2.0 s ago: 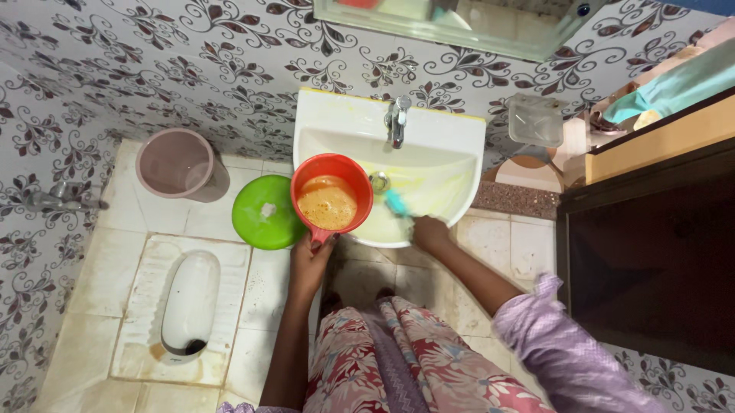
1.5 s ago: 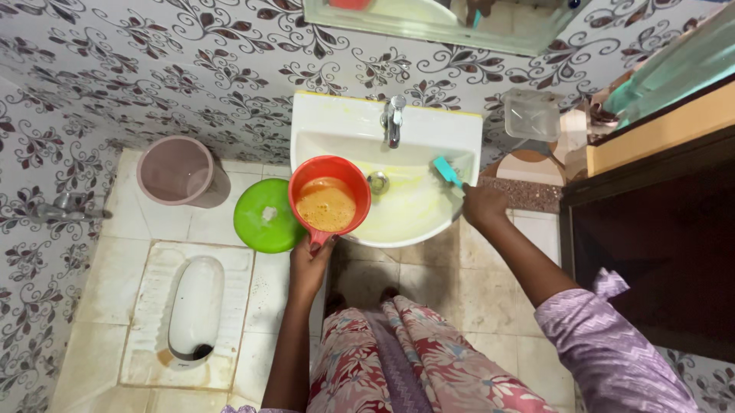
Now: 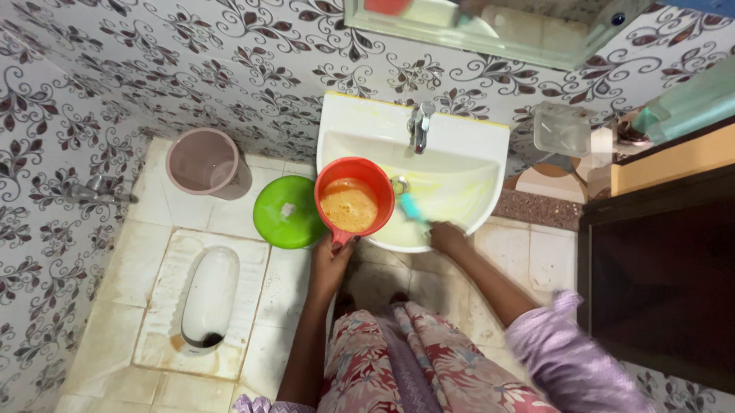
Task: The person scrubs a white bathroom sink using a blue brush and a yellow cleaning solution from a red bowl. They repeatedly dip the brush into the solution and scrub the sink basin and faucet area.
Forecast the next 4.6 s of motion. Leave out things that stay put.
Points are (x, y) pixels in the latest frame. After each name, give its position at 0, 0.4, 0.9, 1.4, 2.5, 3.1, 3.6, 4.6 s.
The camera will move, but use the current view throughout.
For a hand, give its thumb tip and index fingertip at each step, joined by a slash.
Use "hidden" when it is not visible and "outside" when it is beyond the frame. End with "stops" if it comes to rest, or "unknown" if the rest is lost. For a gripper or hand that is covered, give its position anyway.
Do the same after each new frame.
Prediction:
blue scrub brush: (418, 218) (457, 198) (394, 232) (407, 229) (471, 191) (471, 193) (410, 223) (425, 222)
right hand: (430, 234)/(431, 227) (463, 222)/(462, 213) (409, 246)/(408, 236) (417, 245)/(416, 234) (478, 213)/(474, 201) (477, 215)/(476, 205) (421, 239)/(422, 232) (436, 238)/(439, 232)

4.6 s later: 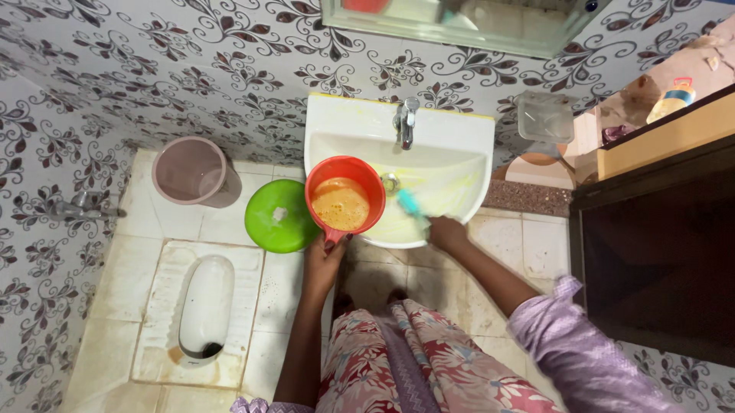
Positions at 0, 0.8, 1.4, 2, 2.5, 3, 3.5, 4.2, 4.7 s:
blue scrub brush: (419, 215) (380, 214) (366, 210) (368, 223) (371, 227) (385, 231) (384, 217) (413, 220) (456, 187)
right hand: (431, 230)/(433, 224) (405, 234)/(399, 214) (381, 224)/(374, 212) (396, 238)/(385, 231) (399, 247)/(388, 231) (412, 237)/(394, 239) (420, 237)/(406, 228) (428, 229)/(421, 217) (461, 207)/(459, 204)

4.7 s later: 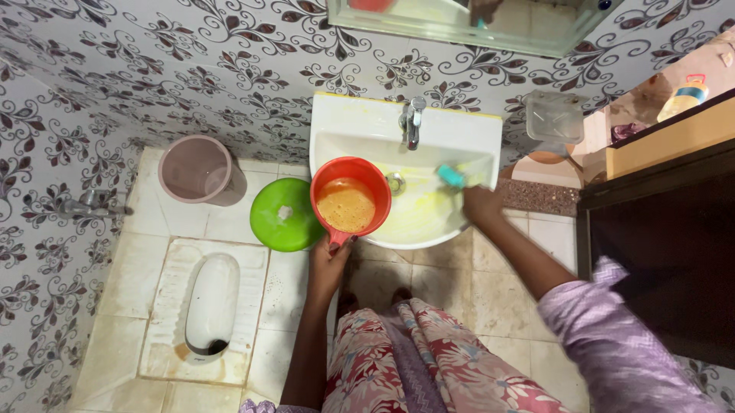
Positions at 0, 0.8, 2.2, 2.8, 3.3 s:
blue scrub brush: (462, 187) hidden hidden hidden (410, 215)
right hand: (467, 207)/(465, 204) (395, 240)/(395, 232) (393, 249)/(391, 235) (385, 234)/(385, 228) (419, 227)/(420, 221)

